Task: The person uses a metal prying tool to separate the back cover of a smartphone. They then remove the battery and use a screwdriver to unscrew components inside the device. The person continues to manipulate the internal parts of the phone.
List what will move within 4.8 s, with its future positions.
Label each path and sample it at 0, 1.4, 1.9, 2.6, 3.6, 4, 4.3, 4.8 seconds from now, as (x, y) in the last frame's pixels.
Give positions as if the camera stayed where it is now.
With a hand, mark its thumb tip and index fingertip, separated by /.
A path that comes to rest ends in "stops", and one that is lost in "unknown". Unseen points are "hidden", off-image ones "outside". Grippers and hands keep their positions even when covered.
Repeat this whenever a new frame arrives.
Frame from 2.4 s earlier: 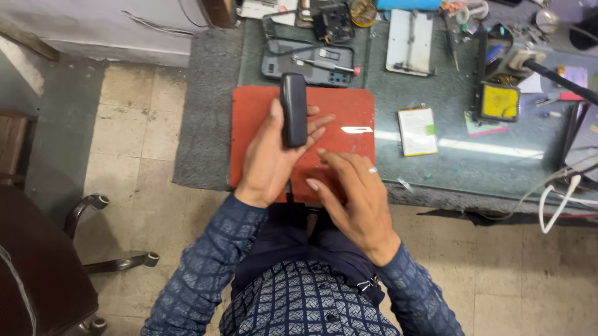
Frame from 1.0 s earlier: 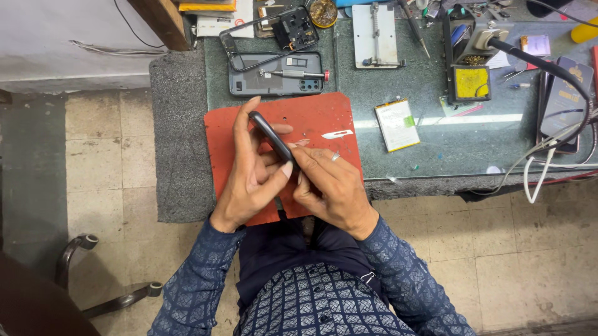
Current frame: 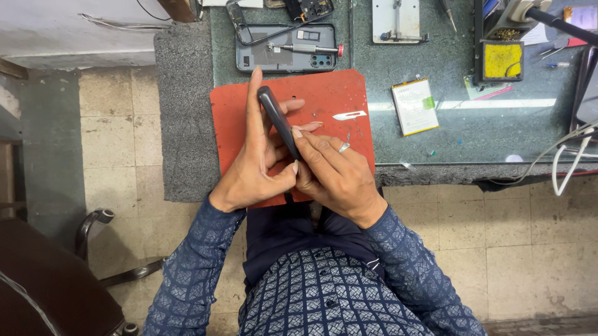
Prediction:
black keypad phone body: (278, 124) (291, 129) (282, 121) (290, 124) (296, 128) (291, 126) stops
black phone back cover: (282, 123) (297, 126) (344, 89) (439, 69) (442, 76) stops
small black phone battery: hidden hidden (284, 131) (292, 134) (294, 140) (380, 108) (453, 75) (440, 71)
left hand: (292, 167)/(254, 74) (304, 164)/(266, 80) (289, 144)/(260, 76) (275, 113)/(284, 76) (283, 123)/(301, 87) (272, 115)/(291, 79) (268, 110)/(288, 78) (269, 110)/(290, 80)
right hand: (299, 157)/(297, 132) (329, 148)/(311, 126) (367, 103)/(378, 69) (452, 92)/(454, 82) (291, 164)/(306, 123) (388, 111)/(387, 95) (475, 91)/(467, 76) (491, 98)/(475, 64)

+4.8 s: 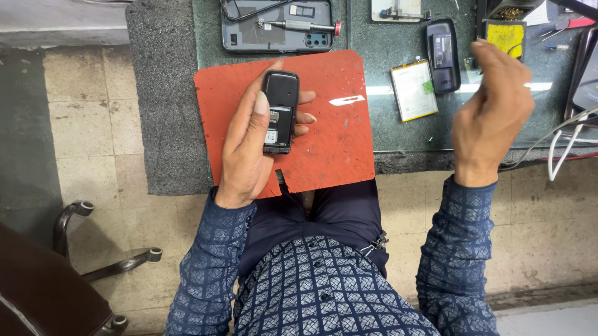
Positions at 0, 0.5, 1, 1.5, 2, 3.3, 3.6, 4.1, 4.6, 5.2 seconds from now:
black keypad phone body: (278, 112) (270, 107) (268, 107) (267, 109) (264, 104) (279, 121) (282, 118) (292, 113) (297, 109) (298, 108)
silver precision screwdriver with red cap: (303, 26) (303, 26) (303, 26) (303, 26) (303, 26) (328, 100) (331, 103) (343, 113) (347, 109) (352, 108)
left hand: (257, 97)/(279, 63) (242, 93)/(265, 58) (237, 94)/(261, 58) (228, 94)/(262, 58) (227, 95)/(253, 55) (257, 107)/(279, 68) (273, 116)/(280, 72) (292, 121)/(295, 83) (298, 123)/(299, 82) (298, 122)/(298, 77)
right hand: (491, 82)/(476, 45) (363, 91)/(362, 76) (330, 95)/(324, 87) (324, 128)/(318, 119) (327, 111)/(329, 95) (330, 100)/(327, 91) (334, 104)/(331, 95) (344, 107)/(353, 115) (344, 103)/(355, 111) (340, 112)/(355, 110)

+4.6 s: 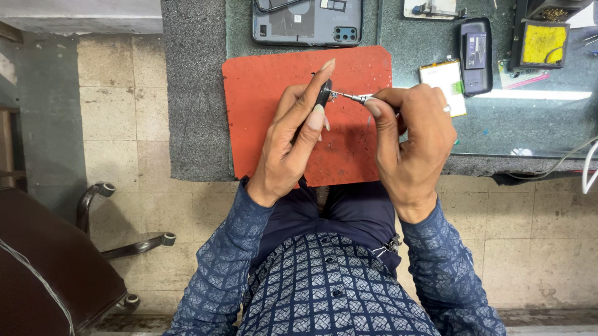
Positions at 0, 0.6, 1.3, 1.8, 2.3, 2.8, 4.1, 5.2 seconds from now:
right hand: (368, 96)/(379, 105) (364, 105)/(379, 104) (367, 103)/(379, 105) (360, 97)/(371, 101) (365, 93)/(372, 105) (365, 89)/(371, 100) (362, 100)/(374, 99) (371, 105)/(380, 87)

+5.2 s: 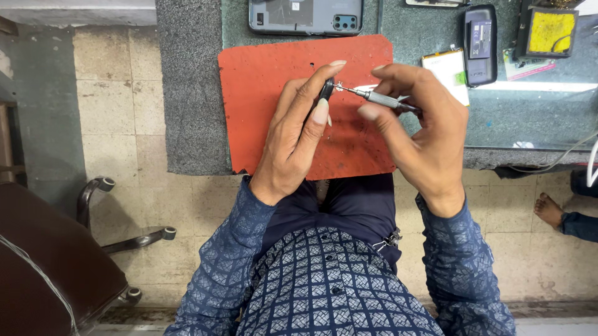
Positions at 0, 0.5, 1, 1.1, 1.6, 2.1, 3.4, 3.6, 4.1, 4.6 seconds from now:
black keypad phone body: (324, 94) (294, 91) (331, 88) (348, 80) (500, 46) (354, 106) (347, 107) (349, 109) (346, 107) (338, 108)
silver precision screwdriver with red cap: (381, 99) (394, 108) (414, 119) (446, 122) (539, 152) (452, 123) (406, 107) (403, 109) (401, 108) (398, 105)
left hand: (320, 106)/(330, 68) (318, 90)/(315, 55) (370, 95)/(357, 54) (386, 87)/(376, 47) (511, 62)/(522, 21) (349, 75)/(381, 70) (347, 127)/(349, 81) (349, 129)/(351, 84) (345, 128)/(348, 83) (340, 125)/(342, 82)
right hand: (372, 100)/(381, 81) (390, 107)/(391, 99) (410, 117)/(415, 108) (440, 113)/(442, 110) (545, 151)/(544, 151) (440, 120)/(447, 110) (402, 100)/(408, 104) (398, 99)/(407, 111) (395, 99)/(401, 107) (385, 107)/(402, 104)

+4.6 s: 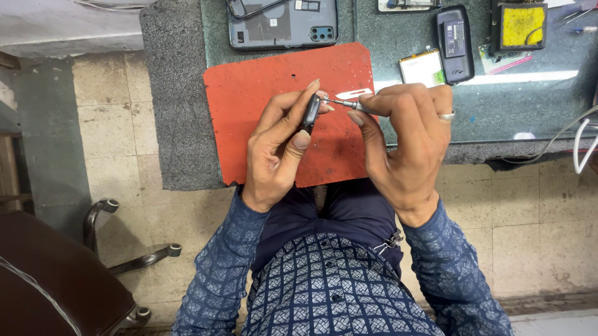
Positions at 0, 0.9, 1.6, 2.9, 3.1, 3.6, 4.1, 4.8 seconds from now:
black keypad phone body: (309, 116) (311, 116) (310, 115) (316, 113) (315, 116) (312, 112) (290, 114) (330, 90)
silver precision screwdriver with red cap: (366, 108) (368, 110) (370, 108) (375, 107) (376, 107) (372, 107) (387, 104) (433, 129)
left hand: (310, 132)/(312, 90) (313, 134)/(315, 91) (310, 134)/(316, 91) (314, 131)/(319, 86) (316, 135)/(316, 93) (310, 133)/(315, 90) (272, 109)/(287, 70) (368, 95)/(352, 63)
right hand: (354, 111)/(370, 107) (355, 106)/(367, 111) (357, 104)/(369, 100) (362, 109)/(373, 98) (371, 108)/(375, 91) (363, 108)/(372, 84) (382, 106)/(387, 99) (428, 123)/(434, 117)

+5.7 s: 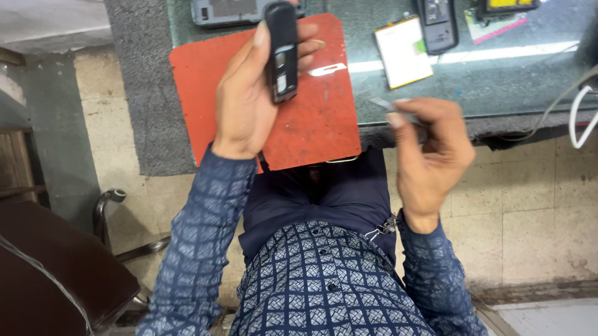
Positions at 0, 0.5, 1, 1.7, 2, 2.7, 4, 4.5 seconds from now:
black keypad phone body: (282, 52) (247, 85) (244, 88) (252, 92) stops
silver precision screwdriver with red cap: (406, 118) (310, 101) (299, 97) (306, 91) (306, 91) (312, 101) (309, 102) (293, 99)
left hand: (255, 32)/(293, 16) (214, 71)/(253, 42) (219, 80)/(254, 52) (247, 95)/(254, 48) (245, 90)/(256, 49) (247, 95)/(258, 51) (242, 97)/(260, 55) (242, 92)/(258, 50)
right hand: (397, 112)/(403, 109) (307, 101)/(305, 96) (294, 98)/(292, 89) (296, 87)/(310, 90) (293, 91)/(304, 93) (300, 101)/(305, 92) (294, 107)/(306, 126) (309, 110)/(296, 84)

